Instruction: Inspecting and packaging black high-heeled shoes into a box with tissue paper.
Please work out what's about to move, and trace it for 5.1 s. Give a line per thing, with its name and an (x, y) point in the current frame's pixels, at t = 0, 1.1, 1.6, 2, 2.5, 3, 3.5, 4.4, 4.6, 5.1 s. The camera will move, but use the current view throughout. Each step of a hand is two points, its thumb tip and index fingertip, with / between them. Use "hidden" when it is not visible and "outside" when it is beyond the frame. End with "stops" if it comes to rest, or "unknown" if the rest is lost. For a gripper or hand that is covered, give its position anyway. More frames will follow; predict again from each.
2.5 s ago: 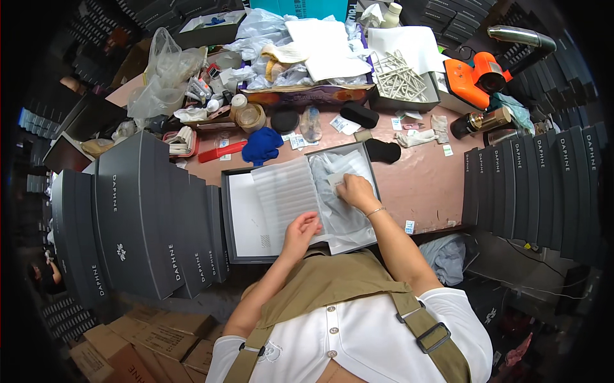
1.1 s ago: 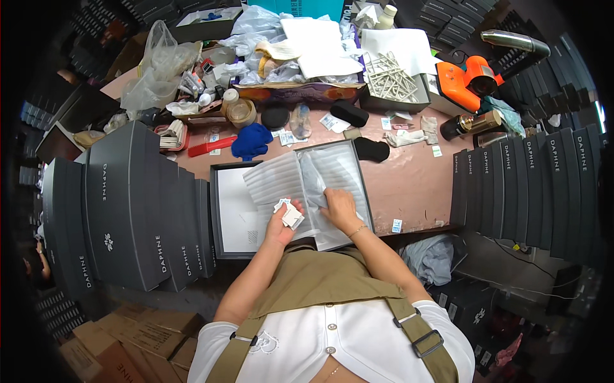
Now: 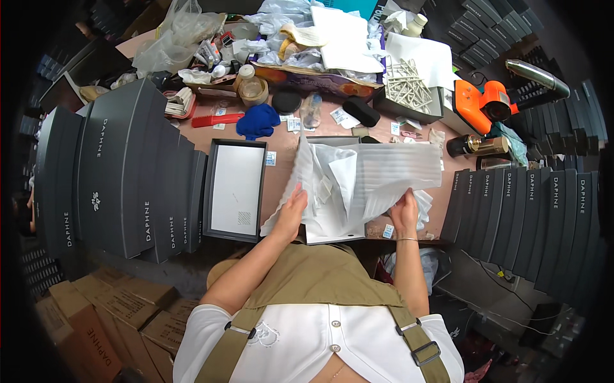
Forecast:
black high-heeled shoe: hidden hidden hidden hidden (307, 147) (271, 134) (342, 166) (283, 173) (300, 181) (304, 220)
white shoe dust bag: (321, 180) (303, 167) (298, 162) (301, 164) (312, 149) (287, 180) (233, 148) (233, 177) stops
open shoe box: (334, 191) (324, 179) (315, 184) stops
white ribbed foam sheet: (365, 182) (313, 183) (323, 182) stops
crumpled paper stuffing: hidden hidden hidden hidden hidden hidden (326, 148) (284, 154) (299, 160) (306, 174)
left hand: (304, 194)/(295, 181) (300, 188)/(291, 176) (315, 200)/(312, 180) (319, 202)/(303, 178) (316, 182)/(335, 183) (264, 176)/(285, 171) (210, 170)/(204, 162) (267, 156)/(287, 156) (277, 162)/(308, 167) (279, 198)/(301, 199)
right hand: (409, 187)/(400, 182) (355, 181)/(353, 175) (316, 176)/(315, 152) (319, 187)/(318, 165) (334, 182)/(338, 156) (311, 242)/(309, 230) (367, 183)/(374, 172) (362, 170)/(366, 168) (363, 118)/(373, 93) (292, 199)/(298, 193)

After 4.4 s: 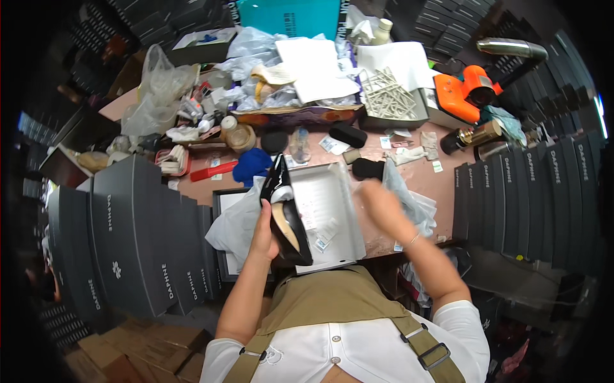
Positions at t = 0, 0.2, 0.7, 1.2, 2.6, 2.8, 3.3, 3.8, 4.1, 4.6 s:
black high-heeled shoe: (285, 213) (302, 217) (314, 252) (291, 250) (299, 275) (294, 266) (306, 274) (302, 270) (296, 263) (291, 266)
crumpled paper stuffing: (282, 195) (297, 198) (306, 209) (314, 220) stops
white toe insert: hidden hidden hidden (281, 231) (300, 203) stops
left hand: (267, 200)/(286, 195) (277, 204)/(308, 202) (286, 235)/(308, 232) (264, 238)/(288, 232) (260, 219)/(261, 211) (268, 210)/(272, 201) (281, 218)/(283, 211) (269, 210)/(280, 201) (260, 210)/(271, 200) (255, 219)/(270, 214)
right hand: (360, 195)/(364, 192) (350, 146)/(354, 119) (299, 234)/(304, 228) (294, 237)/(296, 230) (265, 256)/(270, 257) (300, 260)/(291, 250) (291, 251)/(298, 246) (283, 250)/(287, 242) (313, 272)/(300, 272) (278, 272)/(284, 264)

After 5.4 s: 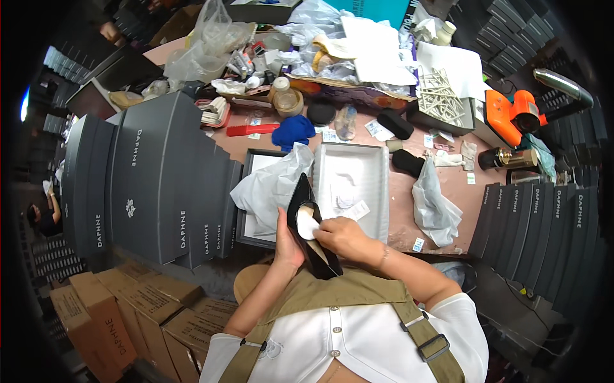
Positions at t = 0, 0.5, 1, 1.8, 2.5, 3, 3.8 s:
black high-heeled shoe: (311, 230) (306, 232) (316, 245) (312, 230) (325, 228) (332, 230) (349, 226)
crumpled paper stuffing: (346, 198) (346, 198) (346, 198) (344, 202) (319, 204) (327, 200) (351, 207)
white toe insert: (307, 223) (301, 220) (303, 216) (305, 211) hidden hidden hidden
left hand: (279, 206)/(303, 203) (300, 229)/(292, 209) (305, 234)/(292, 201) (301, 218)/(293, 202) (316, 210)/(309, 190) (321, 206)/(312, 186) (345, 217)/(336, 180)
right hand: (323, 238)/(322, 233) (340, 175)/(338, 165) (299, 207)/(291, 192) (346, 210)/(347, 205) (330, 217)/(329, 210) (326, 207)/(334, 208) (361, 200)/(364, 156)

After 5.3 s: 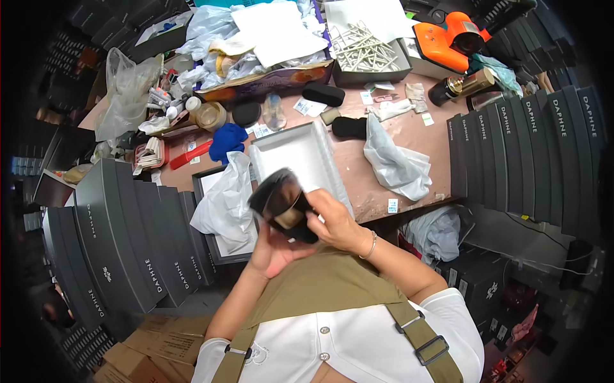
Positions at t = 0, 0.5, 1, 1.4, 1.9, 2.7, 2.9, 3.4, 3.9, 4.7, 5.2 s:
black high-heeled shoe: (285, 206) (272, 215) (298, 196) (265, 218) (295, 177) (294, 193) stops
black high-heeled shoe: hidden hidden hidden hidden hidden (269, 199) (277, 208) (323, 180) (264, 204) (293, 218) (272, 228)
white shoe dust bag: (396, 163) (396, 163) (396, 163) (396, 163) (396, 163) (275, 193) (281, 208) (196, 194) (212, 199) stops
black wiping cloth: (349, 127) (347, 130) (317, 167) (287, 206) (349, 158) stops
white shoe support stick: hidden hidden hidden hidden hidden hidden hidden (342, 182) (281, 215) hidden hidden
crumpled paper stuffing: hidden hidden hidden hidden hidden hidden hidden (302, 174) (251, 191) (269, 198) (277, 188)
left hand: (262, 217)/(299, 211) (264, 196)/(287, 195) (270, 194)/(277, 185) (271, 195)/(286, 192) (281, 201)/(310, 213) (231, 198)/(252, 179) (226, 204)/(248, 188) (167, 219)/(162, 211) (240, 199)/(265, 186) (258, 204)/(290, 191) (240, 219)/(272, 211)
right hand: (313, 213)/(302, 195) (360, 130)/(351, 116) (305, 214)/(294, 207) (303, 214)/(291, 205) (364, 154)/(379, 127) (311, 232)/(301, 210) (325, 194)/(317, 175) (362, 195)/(359, 188) (310, 241)/(297, 222) (278, 202)/(275, 189) (278, 204)/(272, 194)

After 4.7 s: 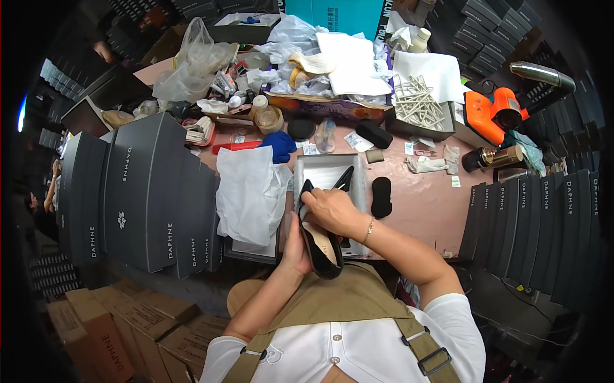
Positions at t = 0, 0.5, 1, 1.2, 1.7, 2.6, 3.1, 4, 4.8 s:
black high-heeled shoe: (319, 235) (295, 238) (296, 239) (302, 241) (307, 262) (317, 261) (318, 259) (300, 249) (297, 239)
crumpled paper stuffing: (306, 210) (314, 199) stops
white toe insert: hidden (289, 223) (314, 192) (324, 180) (324, 180) (324, 180) (324, 180) (326, 183) (295, 231)
left hand: (293, 212)/(324, 210) (268, 220)/(299, 223) (269, 221)/(299, 224) (277, 221)/(300, 218) (274, 200)/(286, 204) (292, 205)/(304, 210) (290, 193)/(306, 195) (261, 212)/(288, 203) (270, 222)/(293, 219)
right hand: (311, 216)/(313, 204) (310, 218)/(308, 207) (321, 223)/(323, 210) (291, 243)/(292, 229) (274, 234)/(284, 236) (300, 228)/(305, 226) (294, 227)/(302, 224) (326, 194)/(325, 186) (303, 246)/(295, 226)

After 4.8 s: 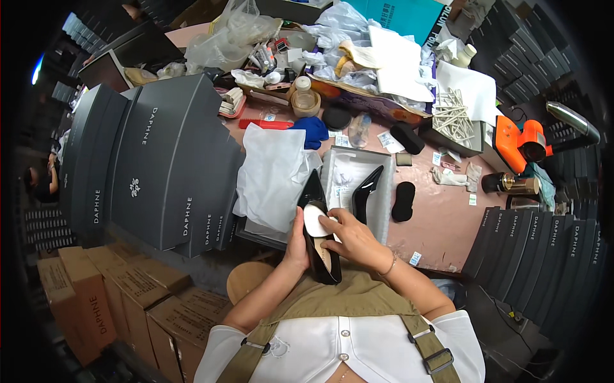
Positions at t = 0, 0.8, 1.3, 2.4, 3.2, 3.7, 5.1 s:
black high-heeled shoe: (319, 230) (309, 232) (320, 233) (327, 232) (327, 268) (308, 253) (260, 229)
black wiping cloth: (403, 202) (403, 202) (403, 202) (403, 202) (403, 202) (403, 202) (286, 229)
crumpled paper stuffing: (342, 184) (342, 184) (342, 184) (323, 207) hidden hidden hidden
left hand: (295, 208)/(318, 209) (297, 214)/(318, 216) (297, 208)/(314, 206) (314, 212)/(310, 196) (337, 223)/(357, 231) (340, 216)/(352, 226) (263, 209)/(277, 205)
right hand: (326, 239)/(322, 217) (343, 158)/(351, 162) (321, 221)/(317, 211) (326, 226)/(325, 221) (336, 238)/(327, 223) (374, 219)/(392, 179) (308, 248)/(294, 237)

